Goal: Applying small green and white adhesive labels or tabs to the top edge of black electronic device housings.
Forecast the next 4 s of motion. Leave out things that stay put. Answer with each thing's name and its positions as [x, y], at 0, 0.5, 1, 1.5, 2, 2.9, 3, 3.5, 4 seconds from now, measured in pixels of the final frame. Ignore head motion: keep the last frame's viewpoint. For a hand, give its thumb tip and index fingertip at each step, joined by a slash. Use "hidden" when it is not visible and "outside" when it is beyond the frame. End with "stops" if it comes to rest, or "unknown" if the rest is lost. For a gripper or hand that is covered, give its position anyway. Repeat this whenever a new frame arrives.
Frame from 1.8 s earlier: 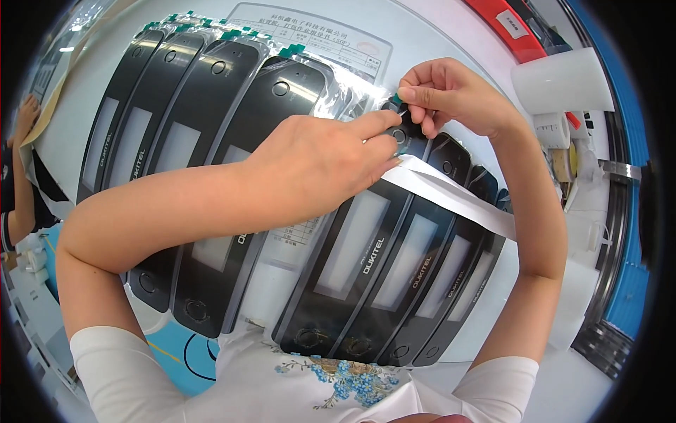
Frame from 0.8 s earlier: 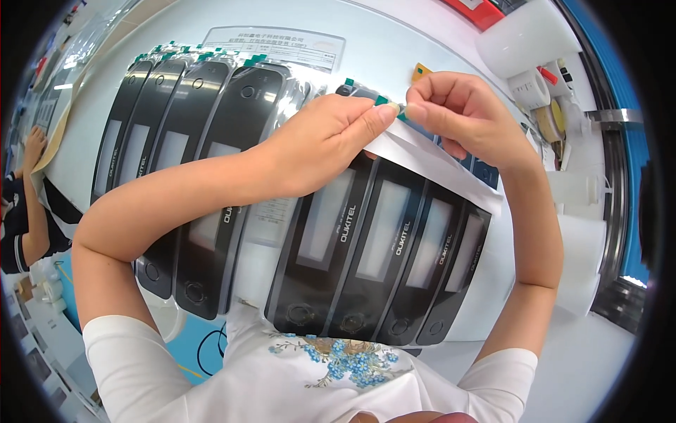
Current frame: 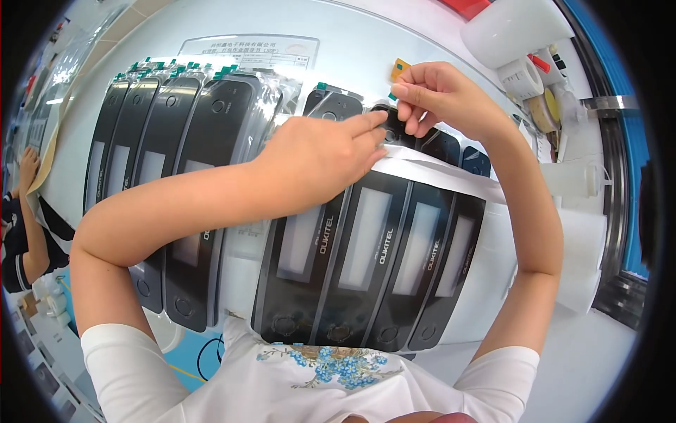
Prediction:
white backing strip, nearly used up: [438, 172] [437, 171] [433, 157] [453, 204] [467, 218] [461, 194] [465, 198] [504, 193] [499, 191]
small green adhesive tab: hidden hidden hidden [453, 121] [435, 124] [430, 122] stops
small green adhesive tab: hidden hidden hidden hidden hidden [428, 138] [431, 141] [482, 145] [468, 143]
left hand: [369, 155]/[372, 137] [364, 164]/[376, 142] [387, 137]/[371, 142] [426, 153]/[416, 163] [414, 184]/[417, 161] [437, 154]/[414, 173] [442, 156]/[414, 177] [465, 192]/[459, 173] [450, 194]/[454, 178]
right hand: [393, 87]/[398, 102] [382, 96]/[391, 108] [400, 94]/[398, 106] [457, 117]/[451, 121] [433, 115]/[439, 127] [448, 134]/[437, 138] [445, 140]/[440, 144] [488, 141]/[487, 150] [471, 137]/[472, 146]

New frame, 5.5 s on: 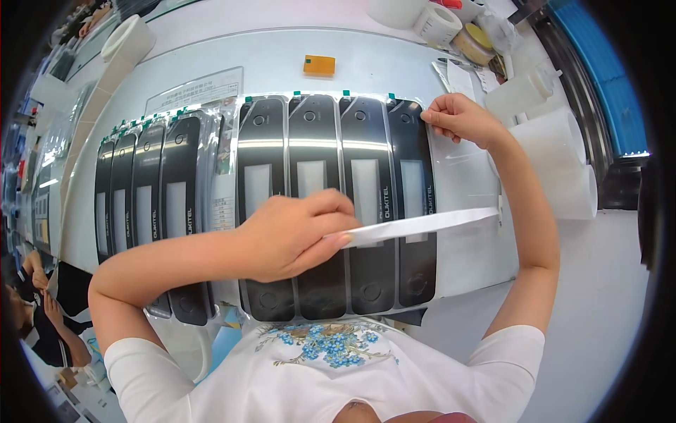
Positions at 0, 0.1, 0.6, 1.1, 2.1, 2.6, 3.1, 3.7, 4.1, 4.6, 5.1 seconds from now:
white backing strip, nearly used up: [417, 225] [406, 233] [393, 250] [337, 263] [109, 177] [327, 129] [155, 290] hidden hidden hidden hidden
clear sheet of four black panels: [344, 190] [345, 193] [347, 186] [326, 196] [142, 213] stops
left hand: [341, 240]/[349, 233] [326, 250]/[335, 242] [317, 241]/[317, 240] [227, 261]/[251, 255] [61, 218]/[87, 219] [255, 225]/[295, 214] [80, 319]/[95, 334] [156, 316]/[158, 316] [159, 330]/[155, 327] [164, 316]/[158, 314] [159, 317]/[147, 315]
right hand: [424, 112]/[433, 123] [428, 109]/[438, 120] [434, 108]/[433, 124] [501, 107]/[484, 88] [280, 47]/[280, 68] [331, 122]/[315, 144] [413, 44]/[404, 49] outside outside outside outside

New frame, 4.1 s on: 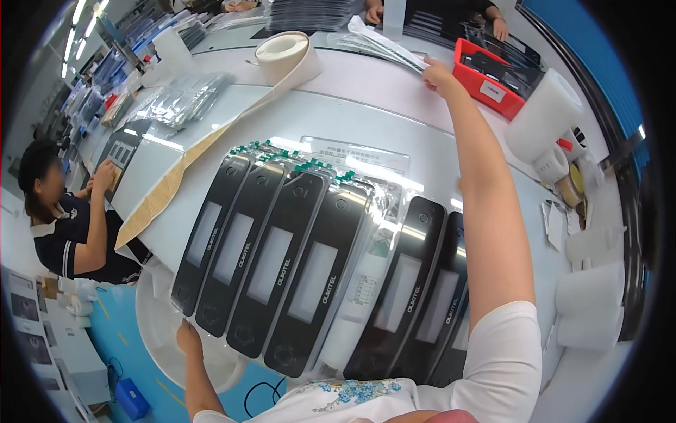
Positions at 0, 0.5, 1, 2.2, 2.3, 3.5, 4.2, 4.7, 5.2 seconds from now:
white backing strip full of green tabs: [393, 47] [448, 76] [516, 142] [478, 326] [481, 331] [477, 344] [478, 340] [502, 310] [525, 292]
orange scraper card: [461, 185] [461, 185] [461, 185] [461, 185] [461, 185] [461, 185] [461, 185] [533, 241] [534, 254]
left hand: [192, 322]/[188, 317] [210, 318]/[205, 313] [213, 322]/[201, 313] [467, 286]/[457, 273] [466, 288]/[458, 276] [443, 244]/[427, 241] [480, 318]/[451, 336] [492, 303]/[484, 284] [495, 272]/[507, 244]
right hand: [426, 72]/[424, 65] [516, 63]/[516, 57] [597, 121]/[588, 111] [492, 315]/[482, 319] [493, 314]/[482, 318] [471, 343]/[482, 343] [494, 206]/[497, 189] [526, 251]/[530, 239] [528, 259]/[533, 237]

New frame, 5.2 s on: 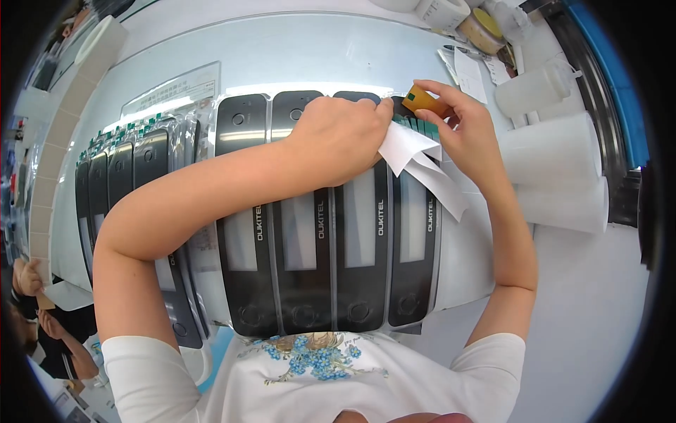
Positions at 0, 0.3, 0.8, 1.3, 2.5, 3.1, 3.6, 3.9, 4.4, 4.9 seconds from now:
white backing strip full of green tabs: [420, 159] [425, 162] [395, 192] [368, 146] [279, 177] [269, 183] [273, 182] [266, 169] [259, 155] [240, 158]
orange scraper card: [425, 103] [415, 102] [403, 96] [360, 90] [280, 94] [289, 92] [287, 94] [285, 90] [225, 99] [295, 61]
left hand: [378, 142]/[382, 103] [378, 140]/[380, 104] [368, 165]/[373, 127] [329, 128]/[329, 101] [258, 158]/[258, 125] [238, 163]/[241, 131] [239, 178]/[239, 131] [227, 158]/[225, 119] [223, 141]/[221, 122] [226, 153]/[227, 156]
right hand: [423, 113]/[418, 82] [421, 114]/[409, 88] [421, 104]/[404, 82] [375, 96]/[352, 78] [307, 91]/[281, 81] [312, 90]/[285, 77] [310, 89]/[282, 76] [305, 88]/[276, 76] [255, 87]/[222, 82] [281, 56]/[281, 44]

